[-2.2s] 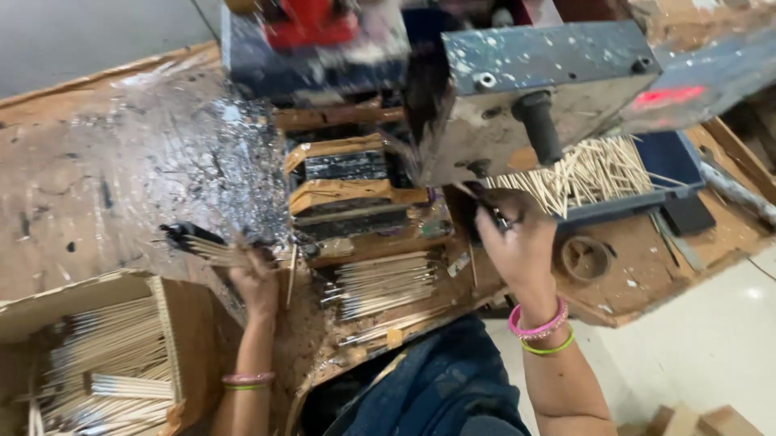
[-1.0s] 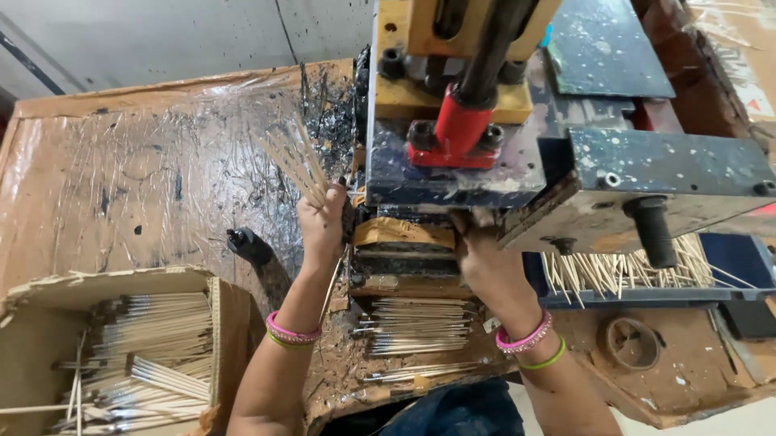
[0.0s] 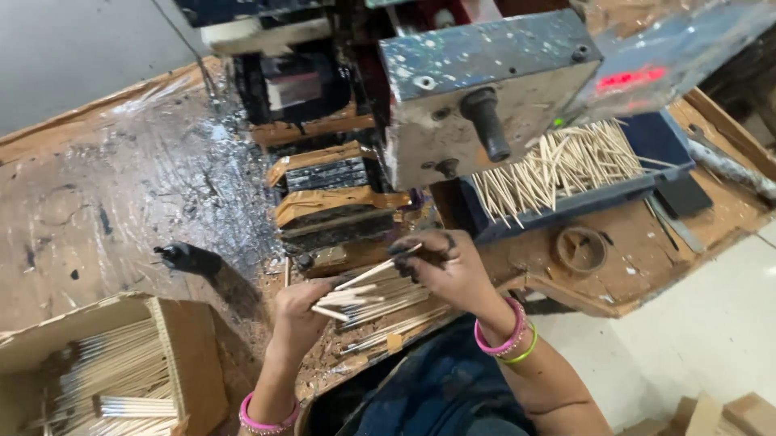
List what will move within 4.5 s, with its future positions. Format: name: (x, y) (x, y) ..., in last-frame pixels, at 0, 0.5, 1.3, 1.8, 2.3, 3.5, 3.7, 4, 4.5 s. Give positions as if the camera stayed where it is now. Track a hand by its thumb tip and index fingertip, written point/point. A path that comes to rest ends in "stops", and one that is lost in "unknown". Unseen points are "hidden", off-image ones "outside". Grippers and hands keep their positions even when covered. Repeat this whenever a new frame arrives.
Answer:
small bunch of wooden paintbrushes: (342, 299) (177, 146) (191, 209) (348, 272) (167, 142) (329, 261) (300, 241) (173, 143) (196, 132)
thin wooden paintbrush: (376, 269) (286, 159) (334, 173) hidden hidden hidden hidden hidden hidden
thin wooden paintbrush: hidden hidden hidden (371, 264) (279, 158) hidden hidden hidden hidden
thin wooden paintbrush: hidden hidden hidden hidden hidden hidden (344, 242) (280, 161) hidden
left hand: (343, 288)/(340, 280) (229, 164)/(231, 183) (220, 209)/(237, 195) (337, 284)/(343, 287) (213, 161)/(232, 192) (325, 281)/(332, 285) (291, 269)/(294, 277) (222, 167)/(230, 184) (239, 152)/(238, 175)
right hand: (410, 263)/(404, 240) (373, 161)/(337, 144) (406, 180)/(408, 167) (390, 265)/(385, 241) (353, 163)/(321, 151) (402, 255)/(396, 232) (397, 225)/(386, 210) (354, 158)/(325, 148) (363, 163)/(370, 160)

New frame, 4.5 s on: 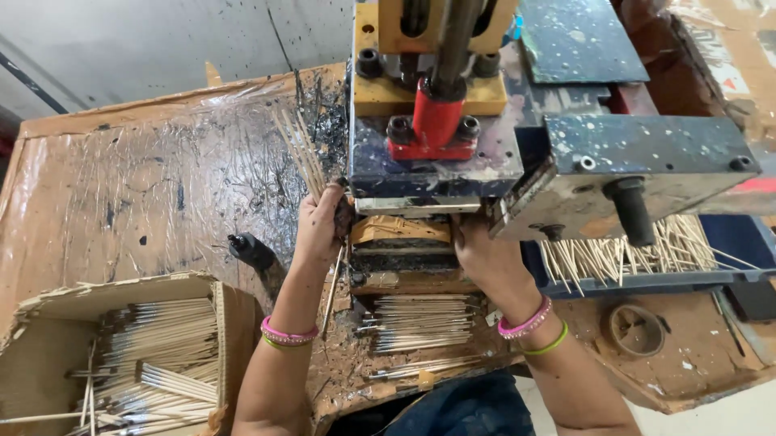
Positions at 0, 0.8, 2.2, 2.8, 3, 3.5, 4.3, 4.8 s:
small bunch of wooden paintbrushes: (303, 157) (357, 290) (287, 214) (416, 284) (342, 230) (306, 265) (322, 267) (272, 151)
thin wooden paintbrush: hidden hidden hidden (451, 294) (413, 272) (419, 278) (400, 296) (376, 187)
left hand: (336, 183)/(331, 205) (338, 309)/(338, 308) (294, 234)/(307, 232) (401, 314)/(396, 323) (340, 266)/(345, 279) (311, 291)/(291, 285) (337, 300)/(345, 303) (305, 182)/(309, 201)
right hand: (458, 220)/(465, 219) (502, 316)/(506, 287) (479, 247)/(487, 243) (485, 299)/(479, 284) (484, 265)/(477, 249) (482, 275)/(482, 260) (474, 292)/(471, 277) (429, 204)/(414, 186)

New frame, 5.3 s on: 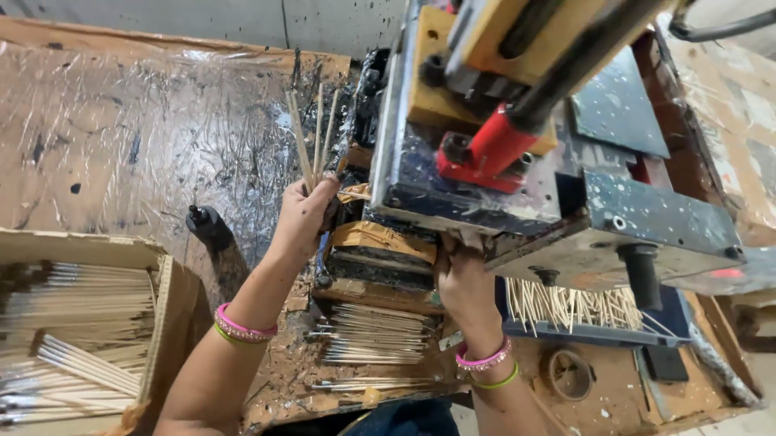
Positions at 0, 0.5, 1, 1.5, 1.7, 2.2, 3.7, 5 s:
small bunch of wooden paintbrushes: (313, 143) (287, 204) (404, 311) (292, 136) (303, 143) (288, 162) (311, 144) (283, 164)
thin wooden paintbrush: (400, 223) (413, 234) hidden hidden hidden hidden hidden hidden
thin wooden paintbrush: hidden hidden (437, 324) (380, 197) (387, 196) (392, 196) hidden hidden
left hand: (334, 177)/(325, 196) (294, 222)/(310, 221) (379, 319)/(379, 326) (327, 179)/(318, 197) (334, 178)/(327, 194) (303, 192)/(312, 177) (336, 174)/(327, 192) (318, 192)/(318, 213)
right hand: (444, 246)/(440, 226) (479, 280)/(478, 285) (470, 329)/(475, 308) (448, 230)/(426, 207) (445, 244)/(435, 213) (464, 242)/(466, 223) (447, 239)/(448, 218) (443, 243)/(433, 218)

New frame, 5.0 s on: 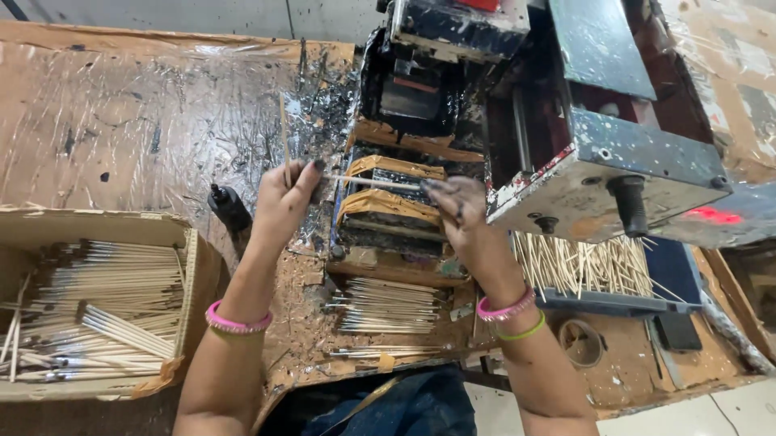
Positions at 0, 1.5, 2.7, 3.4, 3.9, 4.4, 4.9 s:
large bunch of wooden paintbrushes: hidden hidden hidden hidden (32, 211) (304, 281) (290, 289)
thin wooden paintbrush: hidden (429, 252) (465, 223) hidden hidden hidden hidden
left hand: (320, 168)/(321, 189) (382, 261)/(376, 273) (180, 250)/(164, 256) (78, 317)/(79, 306) (105, 218)/(63, 200) (298, 299)/(299, 280) (308, 318)/(309, 297)
right hand: (440, 213)/(430, 190) (476, 254)/(474, 245) (510, 258)/(512, 248) unknown

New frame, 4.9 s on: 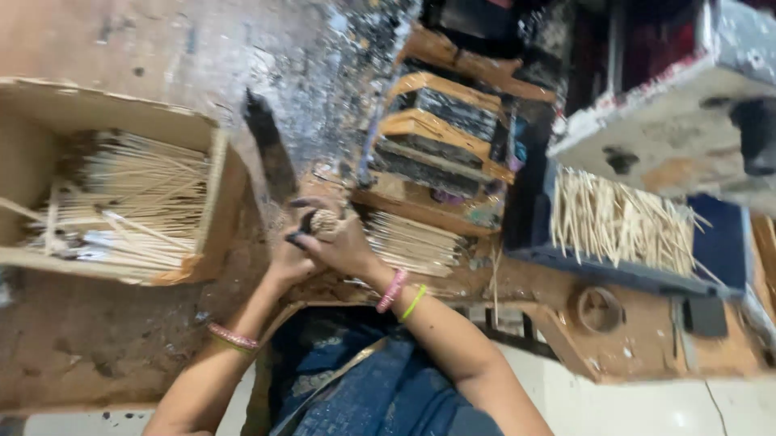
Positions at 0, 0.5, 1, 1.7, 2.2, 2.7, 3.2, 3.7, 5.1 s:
large bunch of wooden paintbrushes: (323, 224) (310, 247) (350, 256) (297, 19) outside outside (261, 99) (364, 158) (244, 103)
thin wooden paintbrush: hidden hidden hidden (427, 99) (448, 82) (434, 148) (420, 211) hidden hidden
left hand: (337, 256)/(340, 235) (337, 234)/(344, 218) (343, 272)/(352, 243) (361, 81)/(351, 80) (382, 60)/(378, 62) (387, 60)/(377, 58) (319, 148)/(304, 128) (364, 212)/(374, 195) (301, 148)/(303, 148)
right hand: (294, 238)/(297, 211) (290, 263)/(296, 226) (408, 239)/(397, 225) (502, 148)/(482, 107) (507, 131)/(502, 90) (509, 133)/(513, 115) (479, 233)/(473, 215) (491, 205)/(490, 189) (583, 226)/(592, 213)

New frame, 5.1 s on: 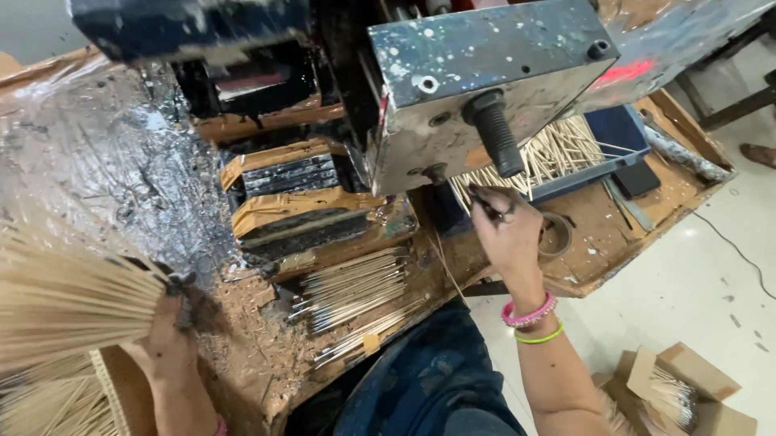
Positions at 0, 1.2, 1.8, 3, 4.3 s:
large bunch of wooden paintbrushes: (73, 300) (109, 129) (112, 283) (127, 128) (135, 285)
left hand: (173, 294)/(173, 295) (199, 171)/(189, 161) (204, 289)/(196, 283) (210, 175)/(199, 159) (228, 271)/(222, 270)
right hand: (476, 204)/(477, 188) (350, 168)/(345, 145) (478, 190)/(479, 176) (358, 173)/(356, 157) (464, 157)/(468, 152)

